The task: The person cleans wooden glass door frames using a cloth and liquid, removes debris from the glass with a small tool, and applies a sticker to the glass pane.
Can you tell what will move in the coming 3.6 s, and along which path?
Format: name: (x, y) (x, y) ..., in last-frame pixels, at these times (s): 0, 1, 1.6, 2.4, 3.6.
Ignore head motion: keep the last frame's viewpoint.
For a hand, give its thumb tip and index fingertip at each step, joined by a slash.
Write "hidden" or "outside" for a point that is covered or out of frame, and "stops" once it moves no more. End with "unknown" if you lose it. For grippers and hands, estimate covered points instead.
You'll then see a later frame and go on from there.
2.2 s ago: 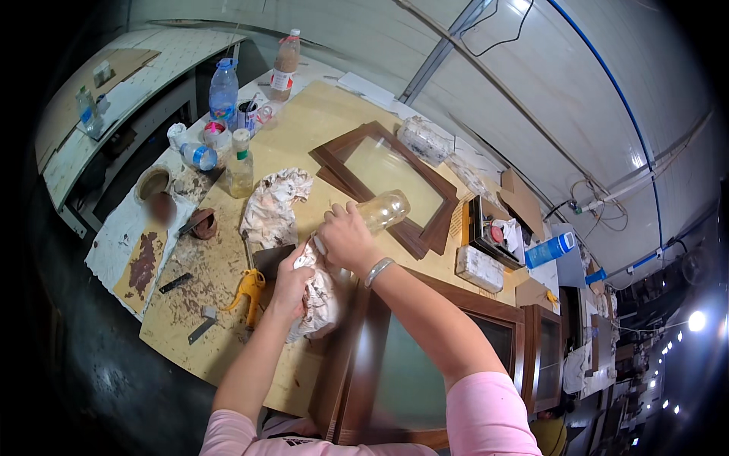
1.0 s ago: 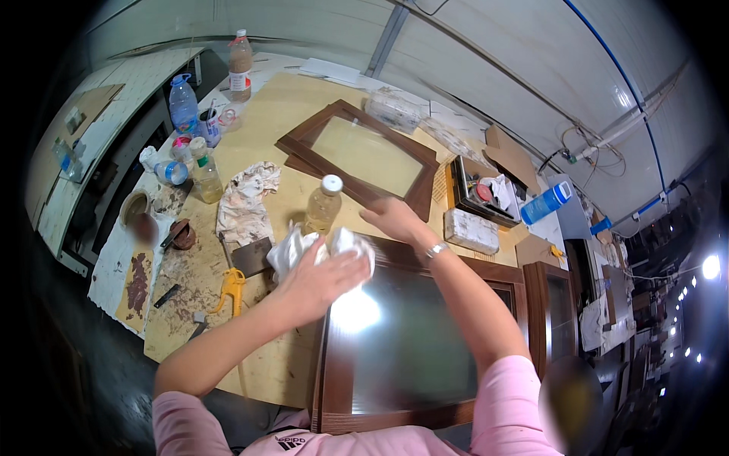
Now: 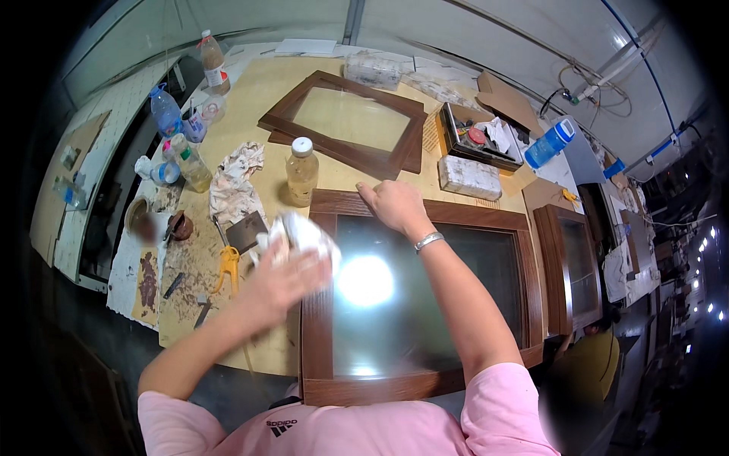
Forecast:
large stained white wiping cloth: (298, 245) (272, 362) (316, 353) (430, 377) (395, 251)
wooden door frame with glass pane: (416, 296) (414, 299) (413, 284) (433, 296) (454, 300)
left hand: (291, 290)/(329, 277) (266, 371)/(285, 361) (331, 401)/(360, 380) (469, 394)/(489, 367) (446, 262)/(447, 228)
right hand: (359, 186)/(381, 208) (363, 181)/(379, 196) (523, 274)/(526, 282) (517, 283)/(516, 281) (510, 288)/(512, 290)

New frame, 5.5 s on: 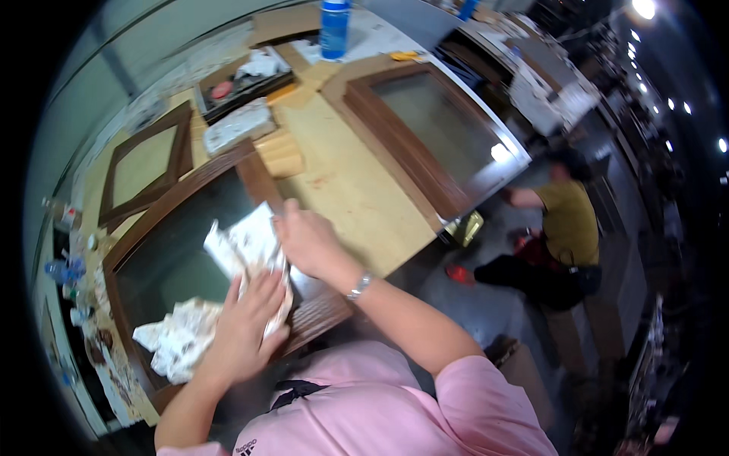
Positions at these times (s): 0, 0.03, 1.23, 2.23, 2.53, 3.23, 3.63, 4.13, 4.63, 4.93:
large stained white wiping cloth: (222, 296) (220, 306) (181, 316) (110, 341) (193, 289) (105, 309) (141, 294) (118, 307) (121, 340) (135, 361)
wooden door frame with glass pane: (211, 268) (208, 271) (215, 272) (206, 283) (207, 280) (217, 281) (219, 279) (213, 281) stops
left hand: (276, 321)/(272, 277) (272, 331)/(271, 289) (224, 364)/(227, 342) (140, 350)/(138, 339) (268, 304)/(264, 264) (106, 305)/(104, 294) (158, 323)/(152, 302) (150, 330)/(146, 313) (153, 371)/(150, 355) (169, 394)/(171, 375)
right hand: (273, 218)/(289, 219) (271, 219)/(287, 219) (271, 217)/(286, 220) (281, 217)/(296, 217) (291, 212)/(304, 213) (299, 211)/(312, 212) (302, 209)/(315, 211) (293, 213)/(308, 217) stops

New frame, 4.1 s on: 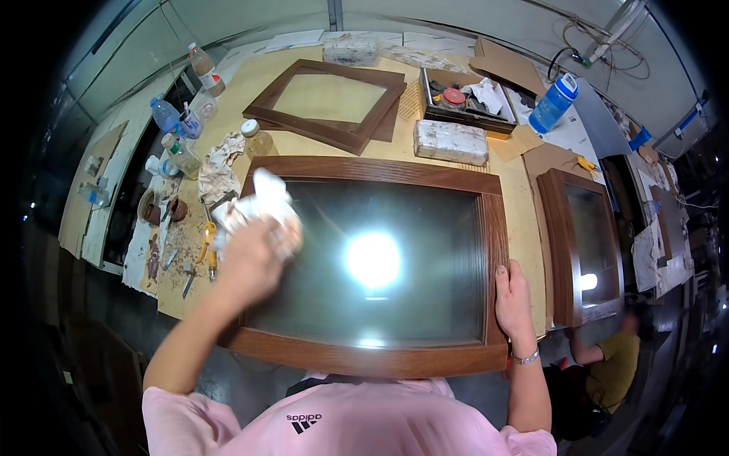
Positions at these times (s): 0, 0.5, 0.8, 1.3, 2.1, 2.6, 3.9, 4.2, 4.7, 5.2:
large stained white wiping cloth: (260, 213) (235, 244) (240, 277) (279, 296) (415, 239) (398, 241) (392, 309) (402, 292) (394, 274) (368, 206)
left hand: (282, 261)/(292, 243) (253, 297)/(263, 283) (259, 331)/(279, 318) (308, 354)/(345, 342) (466, 275)/(498, 268) (452, 266)/(478, 247) (425, 317)/(430, 312) (365, 257)/(363, 271) (425, 318)/(456, 276) (438, 216)/(461, 197)
right hand: (501, 266)/(502, 272) (504, 265)/(503, 273) (506, 265)/(505, 272) (504, 267)/(503, 272) (491, 343)/(498, 322) (499, 340)/(503, 320) (464, 337)/(465, 324) (486, 277)/(494, 272) (445, 287)/(425, 264) (470, 320)/(485, 288)

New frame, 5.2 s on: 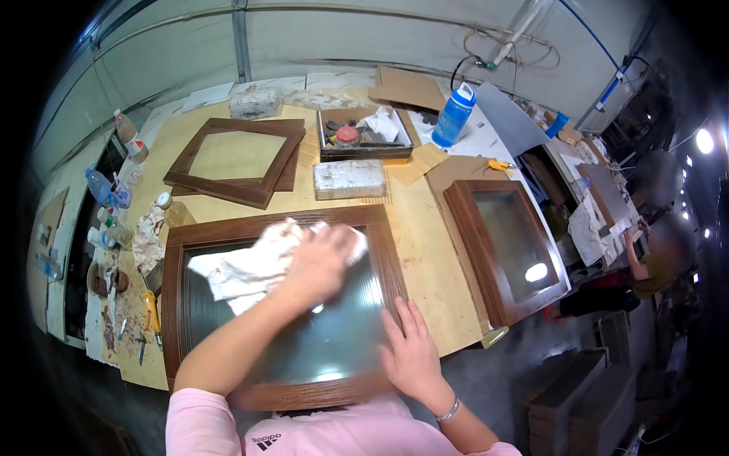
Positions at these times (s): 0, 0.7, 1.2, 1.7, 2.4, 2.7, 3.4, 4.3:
large stained white wiping cloth: (268, 260) (230, 262) (200, 274) (220, 298) (229, 360) (207, 350) (187, 355) (167, 306)
wooden door frame with glass pane: (282, 308) (297, 302) (281, 302) (284, 304) (282, 308) (289, 305) (302, 300) (298, 247)
left hand: (333, 256)/(350, 234) (299, 249)/(312, 236) (264, 263)/(274, 247) (276, 321)/(296, 308) (299, 387)/(320, 373) (278, 385)/(302, 375) (180, 310)/(172, 287) (193, 297)/(181, 262)
right hand: (383, 346)/(388, 314) (386, 342)/(385, 311) (385, 342)/(381, 312) (395, 339)/(389, 309) (395, 338)/(388, 307) (395, 333)/(407, 296) (413, 247)/(415, 257) (478, 221)/(463, 234)

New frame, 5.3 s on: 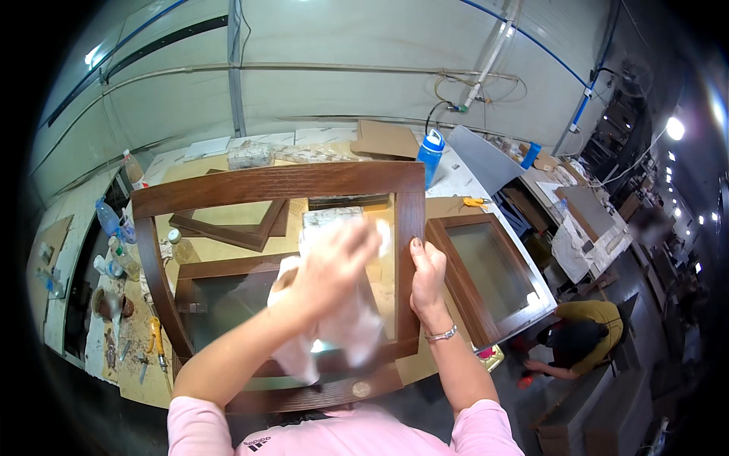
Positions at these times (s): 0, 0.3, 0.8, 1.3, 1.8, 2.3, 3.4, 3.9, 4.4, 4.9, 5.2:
large stained white wiping cloth: (328, 308) (299, 286) (196, 307) (278, 306) (259, 345) (220, 328) (220, 328) (246, 348) stops
wooden door frame with glass pane: (285, 277) (286, 276) (284, 277) (307, 298) (316, 319) (300, 333) (269, 309) (312, 320) stops
small gray scraper blade: hidden hidden hidden hidden hidden hidden hidden (438, 271) (419, 266) stops
left hand: (361, 267)/(377, 241) (309, 235)/(324, 211) (159, 250)/(162, 221) (315, 276)/(327, 265) (262, 328)/(265, 306) (143, 341)/(141, 332) (264, 352)/(258, 321) (261, 346)/(262, 315) (259, 343)/(256, 317) (260, 342)/(256, 316) unknown
right hand: (414, 238)/(417, 262) (414, 238)/(422, 263) (415, 240)/(409, 260) (413, 271)/(409, 289) (410, 291)/(401, 300) (425, 287)/(414, 292) (264, 343)/(267, 319) (435, 278)/(434, 269) (415, 266)/(417, 264) stops

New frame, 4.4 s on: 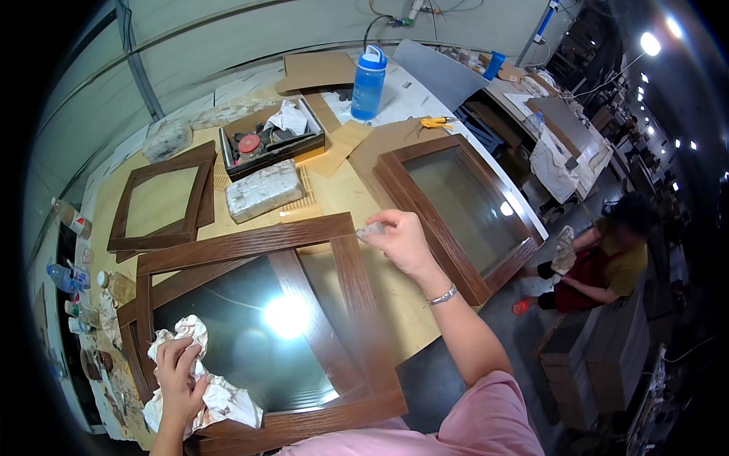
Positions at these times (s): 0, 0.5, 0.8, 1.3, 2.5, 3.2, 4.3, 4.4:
large stained white wiping cloth: (203, 385) (204, 386) (204, 385) (204, 384) (205, 376) (204, 379) (187, 377) (187, 377)
small gray scraper blade: (370, 231) (369, 227) (369, 229) (371, 225) (381, 283) (424, 414) (353, 427) (287, 443)
right hand: (364, 234)/(368, 228) (369, 231)/(369, 220) (370, 231)/(369, 220) (369, 229)/(370, 220) (376, 291)/(379, 279) (423, 414)/(420, 399) (361, 433)/(358, 419) (297, 455)/(287, 438)

